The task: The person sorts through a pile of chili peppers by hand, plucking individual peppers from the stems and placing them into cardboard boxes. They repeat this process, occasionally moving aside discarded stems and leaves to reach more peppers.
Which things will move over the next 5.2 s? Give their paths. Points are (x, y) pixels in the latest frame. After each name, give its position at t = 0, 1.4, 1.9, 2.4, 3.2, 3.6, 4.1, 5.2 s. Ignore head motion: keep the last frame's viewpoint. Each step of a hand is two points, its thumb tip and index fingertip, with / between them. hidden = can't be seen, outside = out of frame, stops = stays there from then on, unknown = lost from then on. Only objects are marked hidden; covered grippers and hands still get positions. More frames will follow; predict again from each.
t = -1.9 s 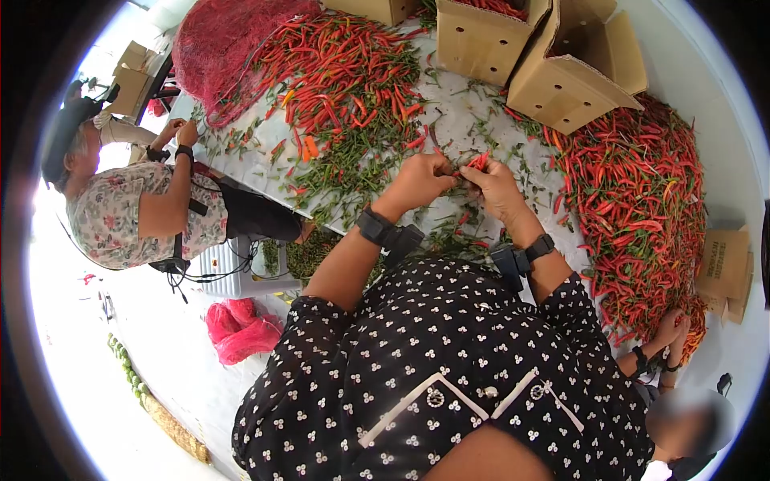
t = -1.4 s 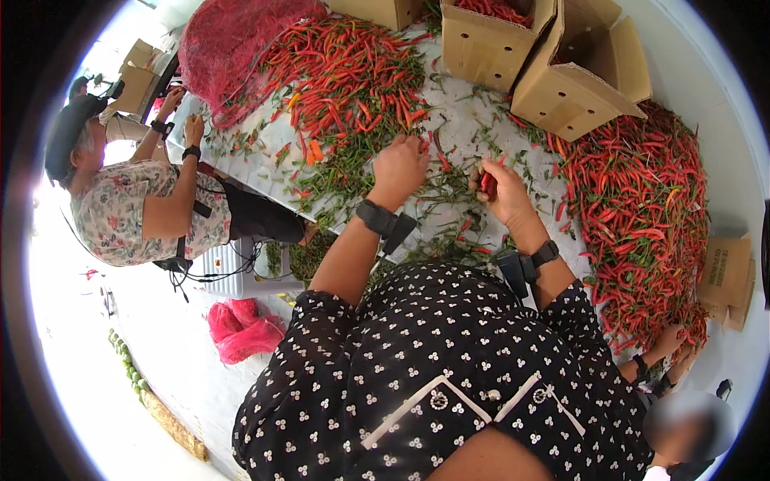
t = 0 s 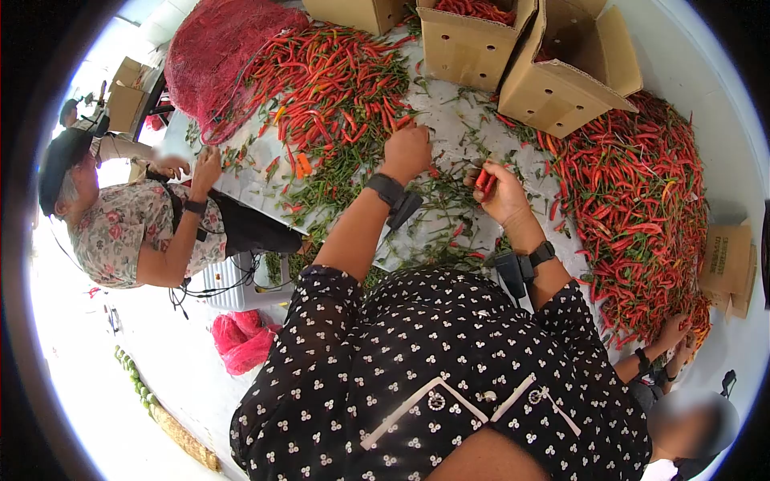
handful of red chili peppers: (485, 180) (481, 192) (487, 195) (475, 179) (480, 183) (485, 178) (512, 150) hidden
left hand: (431, 144)/(420, 138) (382, 173)/(381, 156) (420, 152)/(415, 151) (451, 183)/(447, 190) (422, 158)/(423, 175) (433, 168)/(425, 175) (421, 161)/(416, 157) (437, 178)/(443, 174)
right hand: (490, 161)/(484, 167) (473, 177)/(471, 176) (476, 179)/(476, 176) (456, 173)/(450, 171) (482, 166)/(471, 171) (495, 156)/(470, 151) (513, 135)/(504, 136) (454, 165)/(452, 167)

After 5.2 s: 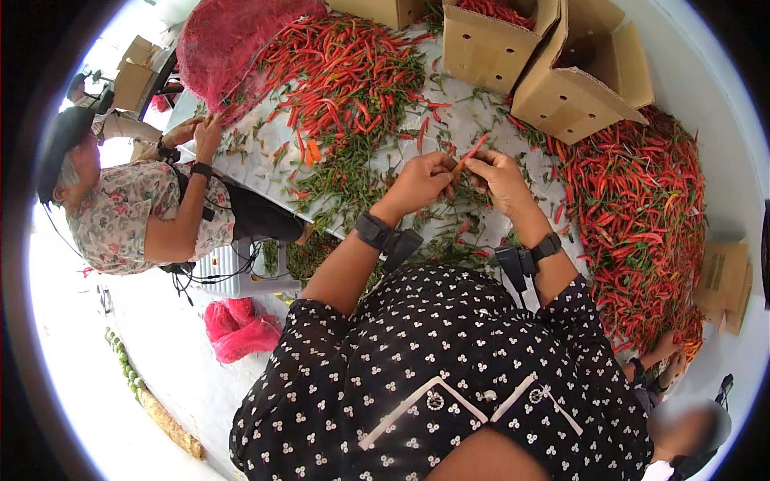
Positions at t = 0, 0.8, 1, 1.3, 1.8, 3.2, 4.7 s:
long orange-red chili pepper: (470, 154) (484, 160) (478, 159) (487, 159) (602, 87) hidden hidden
curved red chili pepper: hidden (442, 138) (466, 149) (479, 153) (600, 70) hidden hidden
slender red chili pepper: hidden hidden hidden hidden hidden (494, 164) (496, 144)
small red chili pepper: hidden hidden hidden hidden (415, 181) (416, 180) (473, 154)
left hand: (451, 174)/(456, 170) (439, 157)/(437, 154) (455, 170)/(456, 169) (463, 177)/(460, 178) (404, 141)/(401, 137) (411, 188)/(405, 181) (445, 164)/(444, 163)
right hand: (468, 162)/(465, 163) (485, 157)/(479, 159) (470, 160)/(468, 161) (477, 159)/(472, 163) (584, 78)/(576, 85) (486, 161)/(486, 171) (476, 153)/(473, 156)

